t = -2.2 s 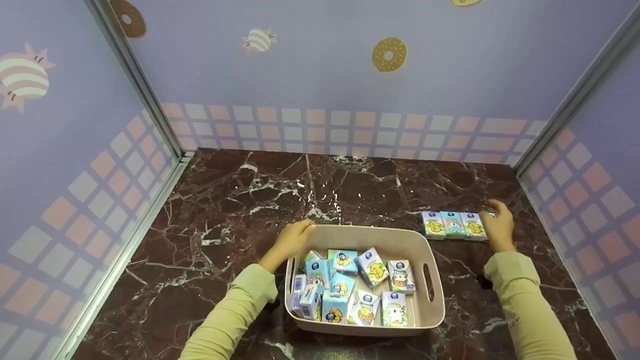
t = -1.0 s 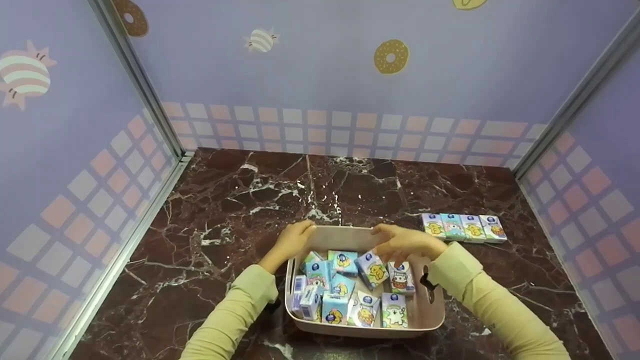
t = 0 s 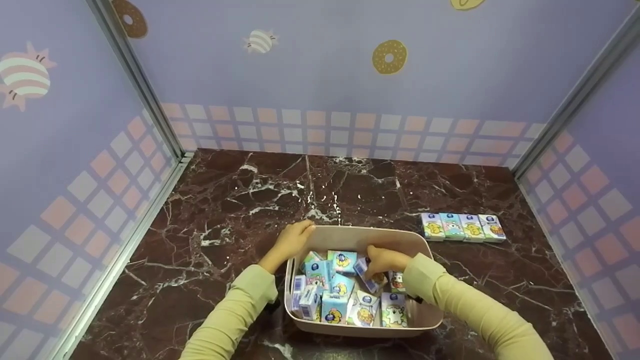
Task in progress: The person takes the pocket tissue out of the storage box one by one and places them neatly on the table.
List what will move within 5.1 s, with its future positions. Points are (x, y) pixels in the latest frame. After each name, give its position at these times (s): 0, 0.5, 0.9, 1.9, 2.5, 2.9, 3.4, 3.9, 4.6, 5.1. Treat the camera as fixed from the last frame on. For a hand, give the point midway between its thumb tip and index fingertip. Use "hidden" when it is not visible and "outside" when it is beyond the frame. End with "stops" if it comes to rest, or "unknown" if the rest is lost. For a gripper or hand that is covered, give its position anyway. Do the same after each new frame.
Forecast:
purple tissue pack with yellow cartoon: (367, 274) (363, 263) (364, 244) (442, 202) (448, 236) (438, 245) (436, 247) (436, 247) (441, 250) (441, 250)
right hand: (361, 265) (355, 254) (357, 237) (441, 194) (445, 225) (437, 240) (433, 244) (436, 244) (438, 215) (416, 199)

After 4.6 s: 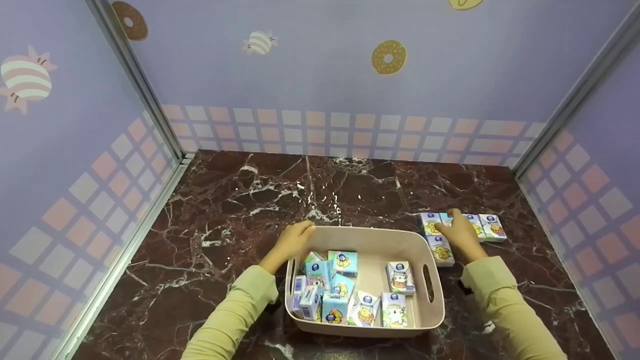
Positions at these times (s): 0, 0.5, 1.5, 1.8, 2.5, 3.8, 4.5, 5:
lilac tissue pack with orange cartoon: (365, 309) (365, 309) (365, 309) (365, 309) (362, 311) (378, 247) (438, 220) (460, 235)
right hand: (438, 214) (416, 199) (352, 262) (353, 280) (350, 290) (377, 231) (429, 200) (453, 214)

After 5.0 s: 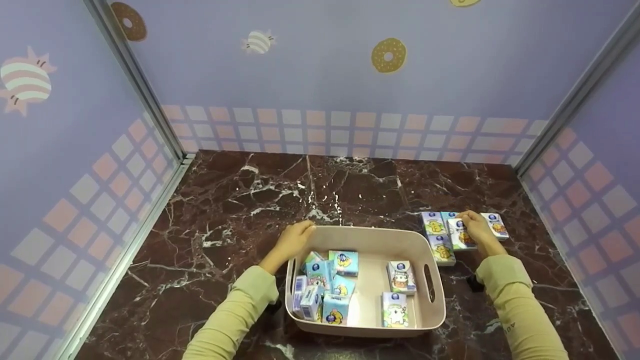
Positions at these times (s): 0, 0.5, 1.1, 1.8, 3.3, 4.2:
lilac tissue pack with orange cartoon: (461, 234) (464, 249) (464, 252) (460, 249) hidden (461, 251)
right hand: (455, 213) (459, 226) (461, 235) (458, 245) (390, 232) (370, 287)

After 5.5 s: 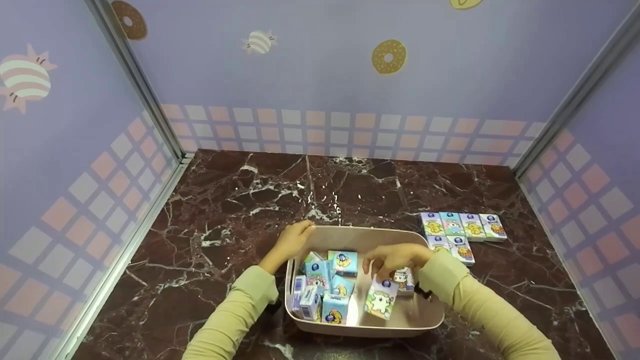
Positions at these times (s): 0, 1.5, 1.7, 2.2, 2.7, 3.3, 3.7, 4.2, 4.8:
purple and green tissue pack with white cartoon: (381, 298) (457, 237) (466, 243) (483, 258) (487, 271) (488, 270) (487, 269) (482, 255) (480, 251)
right hand: (371, 274) (450, 213) (457, 217) (471, 233) (473, 248) (489, 250) (487, 261) (481, 253) (486, 253)

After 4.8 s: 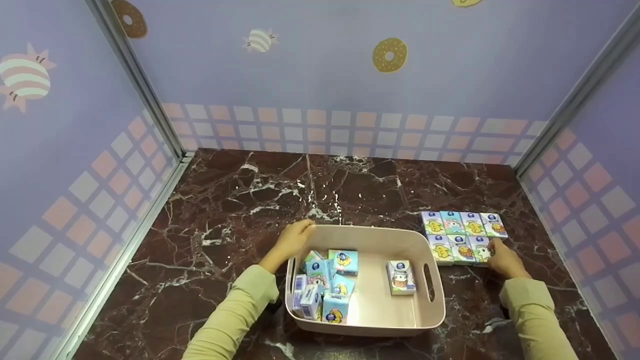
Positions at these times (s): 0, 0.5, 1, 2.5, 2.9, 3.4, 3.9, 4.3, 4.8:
lilac tissue pack with white and red cartoon: (401, 277) (401, 277) (401, 277) (402, 279) (404, 296) (402, 310) (398, 309) (387, 289) (412, 257)
right hand: (487, 252) (485, 235) (450, 212) (381, 268) (383, 279) (385, 294) (384, 295) (380, 274) (401, 239)

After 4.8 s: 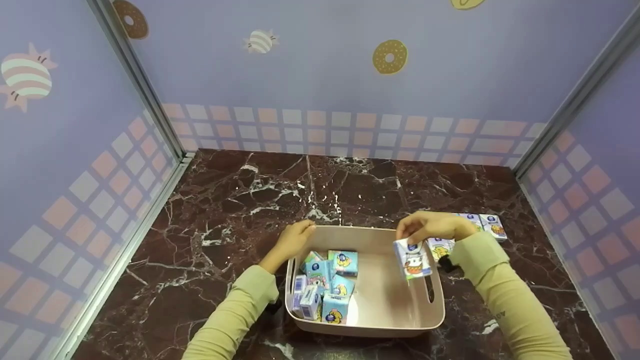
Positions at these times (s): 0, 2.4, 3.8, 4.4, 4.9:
lilac tissue pack with white and red cartoon: (412, 258) hidden (503, 254) (503, 252) (496, 250)

